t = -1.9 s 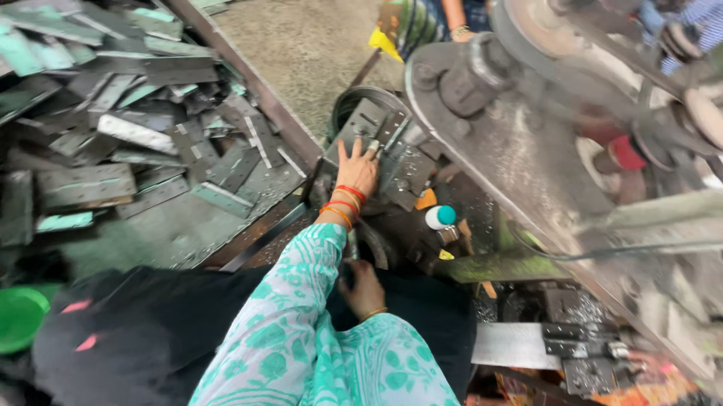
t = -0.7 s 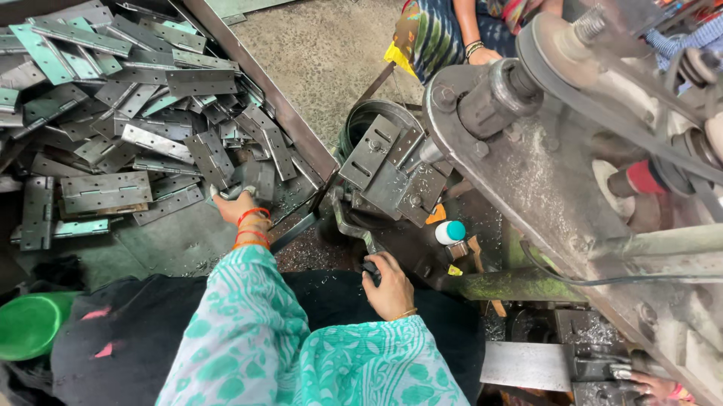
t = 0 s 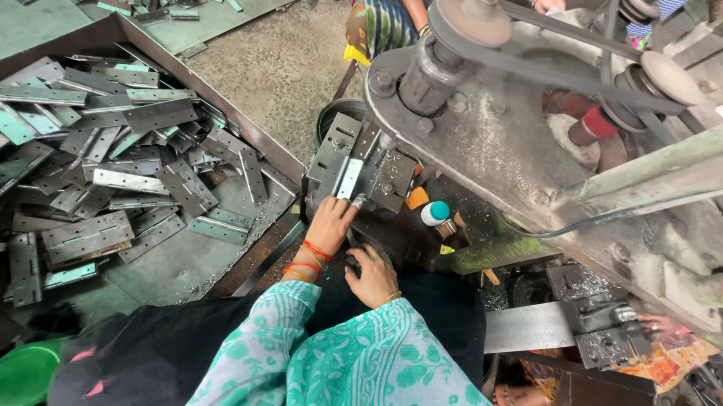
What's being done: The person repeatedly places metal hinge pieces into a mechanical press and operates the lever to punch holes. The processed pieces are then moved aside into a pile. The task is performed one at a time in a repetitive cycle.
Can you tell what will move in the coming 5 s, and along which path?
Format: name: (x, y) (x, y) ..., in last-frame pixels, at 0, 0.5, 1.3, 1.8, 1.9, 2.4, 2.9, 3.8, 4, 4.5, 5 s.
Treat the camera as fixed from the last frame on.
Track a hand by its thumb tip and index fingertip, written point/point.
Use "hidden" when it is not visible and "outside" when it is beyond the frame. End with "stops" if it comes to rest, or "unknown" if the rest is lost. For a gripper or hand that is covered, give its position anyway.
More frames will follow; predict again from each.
press lever with black grip: (351, 240) (351, 238) (350, 243) (351, 250) (350, 248) (348, 258) (347, 251) (350, 240) (343, 242) (353, 241) (353, 241)
steel hinge: (346, 180) (362, 172) (365, 167) (370, 154) (368, 155) (373, 153) (372, 145) (356, 189) (349, 190) (353, 202) (359, 184)
left hand: (345, 220)/(356, 198) (341, 210)/(346, 194) (345, 197)/(347, 190) (353, 187)/(354, 177) (353, 184)/(355, 174) (360, 183)/(362, 171) (363, 170)/(363, 159) (334, 222)/(337, 211) (335, 217)/(338, 205) (323, 198)/(324, 189) (341, 214)/(342, 189)
right hand: (346, 269)/(348, 253) (343, 271)/(350, 246) (347, 278)/(351, 257) (342, 292)/(347, 270) (346, 287)/(350, 264) (338, 298)/(343, 276) (341, 291)/(344, 269) (344, 271)/(349, 256) (340, 272)/(347, 255) (381, 210)/(382, 203) (359, 216)/(357, 205)

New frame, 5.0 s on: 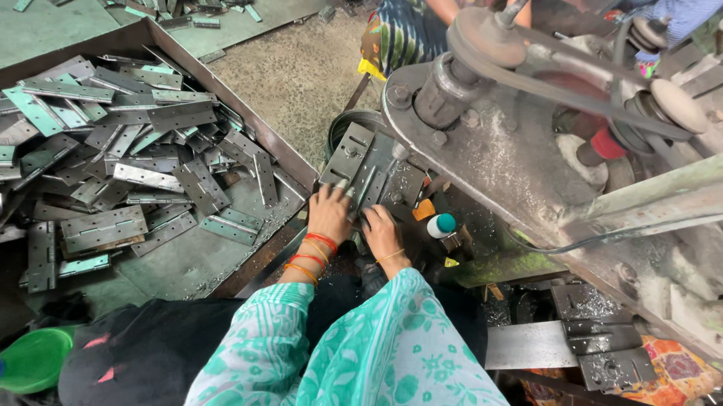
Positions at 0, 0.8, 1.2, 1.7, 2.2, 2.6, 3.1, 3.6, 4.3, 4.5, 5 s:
press lever with black grip: (360, 245) (356, 255) (355, 255) (358, 240) (360, 247) (356, 262) (354, 242) (347, 241) (352, 241) (357, 244) (367, 243)
steel hinge: (366, 189) (375, 175) (375, 171) (380, 169) (385, 163) (378, 162) (386, 156) stops
steel hinge: (202, 186) (202, 186) (202, 186) (202, 186) (202, 186) (202, 186) (202, 186) (202, 186) (195, 189) (198, 188) (214, 212)
greenish steel hinge: (232, 226) (232, 226) (232, 226) (232, 226) (232, 226) (232, 226) (232, 226) (230, 232) (246, 253) stops
left hand: (346, 218)/(348, 193) (350, 203)/(354, 188) (360, 193)/(356, 181) (364, 185)/(365, 174) (364, 184)/(369, 168) (366, 177)/(364, 168) (281, 201)/(281, 179) (225, 227)/(230, 218) (206, 209)/(167, 196) (205, 210)/(168, 202) (203, 223)/(174, 214)
right hand: (364, 220)/(363, 209) (346, 299)/(352, 274) (346, 296)/(353, 272) (350, 282)/(356, 260) (352, 289)/(358, 266) (344, 301)/(348, 278) (349, 274)/(354, 257) (346, 272)/(350, 256) (349, 275)/(352, 259) (350, 276)/(354, 262) (358, 276)/(361, 262)

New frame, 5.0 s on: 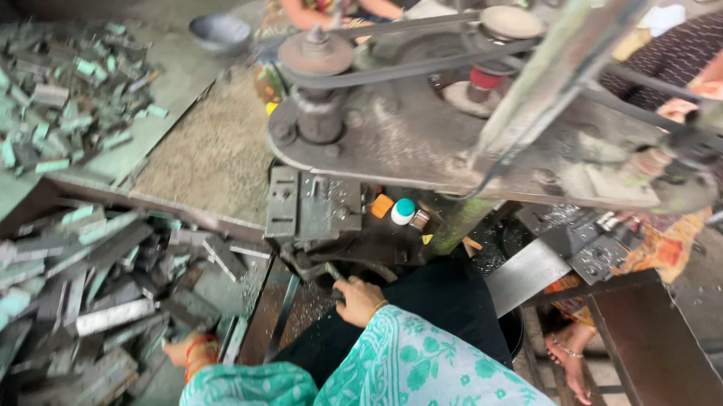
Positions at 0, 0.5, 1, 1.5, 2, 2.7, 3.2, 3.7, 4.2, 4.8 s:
press lever with black grip: (332, 271) (329, 274) (313, 270) (310, 269) (316, 268) (338, 257) (343, 289) (344, 284) (348, 289) (350, 287)
steel hinge: (190, 312) (198, 293) (207, 269) (215, 260) (254, 258) (299, 220) (326, 231) (322, 223) (334, 212) (335, 205)
left hand: (184, 328)/(153, 334) (350, 308)/(340, 296) (191, 288)/(168, 279) (210, 281)/(190, 270) (244, 282)/(237, 263) (280, 226)/(275, 211) (332, 265)/(337, 245) (331, 262)/(337, 239) (335, 252)/(337, 240) (337, 248)/(347, 233)
right hand: (338, 305)/(337, 290) (331, 304)/(331, 289) (319, 299)/(321, 286) (323, 296)/(323, 287) (325, 296)/(325, 285) (342, 292)/(340, 272) (350, 329)/(347, 306) (356, 327)/(352, 303) (359, 330)/(358, 304) (361, 330)/(359, 302)

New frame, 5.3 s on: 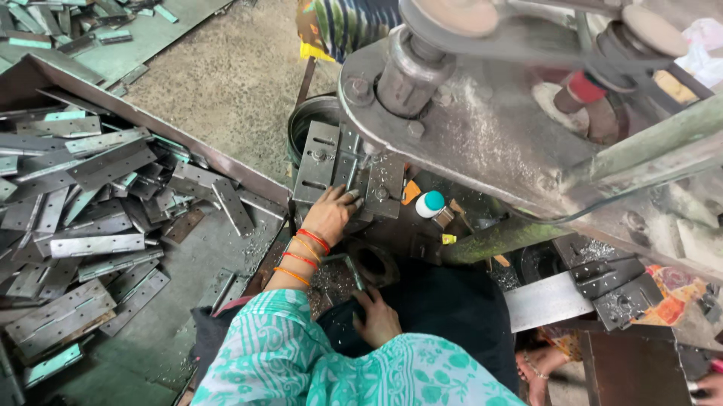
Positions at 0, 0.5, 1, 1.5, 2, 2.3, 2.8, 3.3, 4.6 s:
press lever with black grip: (354, 272) (350, 263) (349, 250) (354, 268) (353, 261) (356, 269) (351, 255) stops
steel hinge: (352, 169) (342, 161) (349, 158) (352, 153) (351, 147) (354, 146) (343, 187) (349, 196) (349, 181)
left hand: (344, 214)/(358, 195) (339, 192)/(334, 192) (345, 189)/(343, 180) (345, 192)/(344, 175) (347, 178)/(344, 167) (350, 175)/(346, 168) (332, 220)/(331, 214) (342, 220)/(341, 210) (339, 214)/(342, 190)
right hand: (353, 318)/(354, 291) (354, 308)/(355, 281) (359, 292)/(361, 268) (354, 313)/(353, 289) (357, 305)/(358, 279) (359, 312)/(358, 287) (354, 294)/(354, 274) (353, 290)/(356, 267) (366, 280)/(366, 252)

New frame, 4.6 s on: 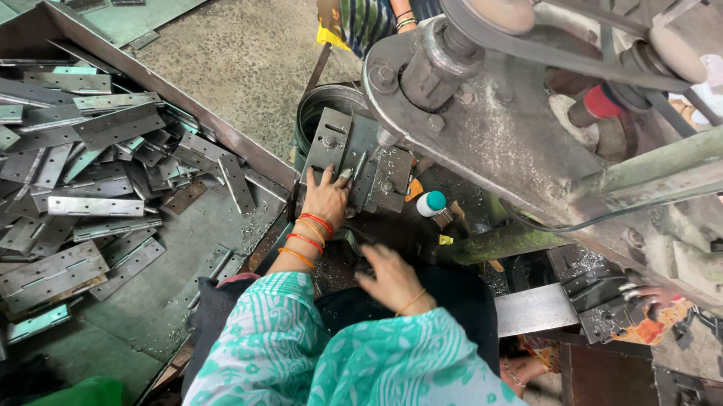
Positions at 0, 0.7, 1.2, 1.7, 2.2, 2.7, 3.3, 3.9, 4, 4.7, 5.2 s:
steel hinge: (356, 174) (358, 156) (363, 148) (363, 149) (362, 136) (366, 132) (360, 134) (360, 134) (360, 134) (360, 134) hidden
greenish steel hinge: (210, 274) (210, 274) (210, 274) (210, 274) (210, 274) (210, 274) (210, 274) (207, 255) (203, 240) (348, 178) (353, 152)
left hand: (341, 205)/(347, 182) (348, 184)/(347, 175) (353, 177)/(351, 169) (356, 187)/(352, 173) (356, 174)/(352, 157) (358, 169)/(355, 151) (207, 244)/(198, 226) (196, 262)/(193, 233) (199, 248)/(190, 220) (342, 210)/(333, 191) (336, 199)/(338, 185)
right hand: (360, 272)/(364, 245) (353, 290)/(356, 263) (356, 283)/(358, 259) (350, 299)/(352, 273) (349, 292)/(350, 273) (350, 296)/(350, 273) (353, 279)/(353, 261) (348, 279)/(348, 260) (346, 280)/(346, 261) (346, 283)/(347, 262) (345, 293)/(347, 267)

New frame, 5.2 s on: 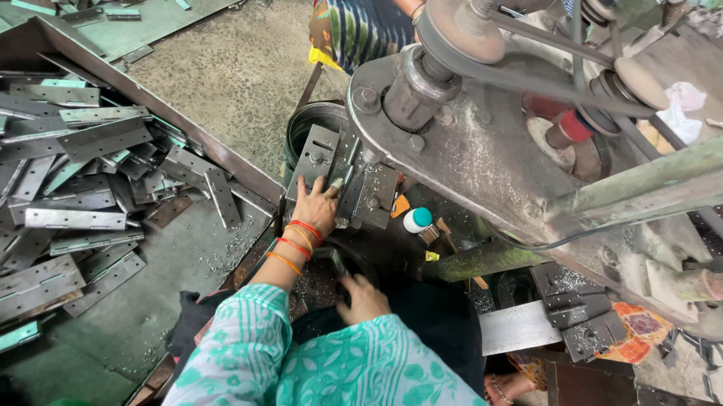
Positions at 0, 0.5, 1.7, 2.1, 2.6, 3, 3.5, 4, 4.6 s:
greenish steel hinge: (347, 169) (344, 185) (344, 174) (346, 173) (348, 169) (348, 161) (349, 157) (352, 155) (337, 203)
left hand: (330, 214)/(332, 201) (328, 215)/(329, 206) (336, 200)/(333, 197) (339, 203)/(335, 201) (342, 195)/(340, 193) (341, 193)/(341, 181) (342, 189)/(341, 176) (344, 183)/(342, 171) (325, 230)/(323, 223)

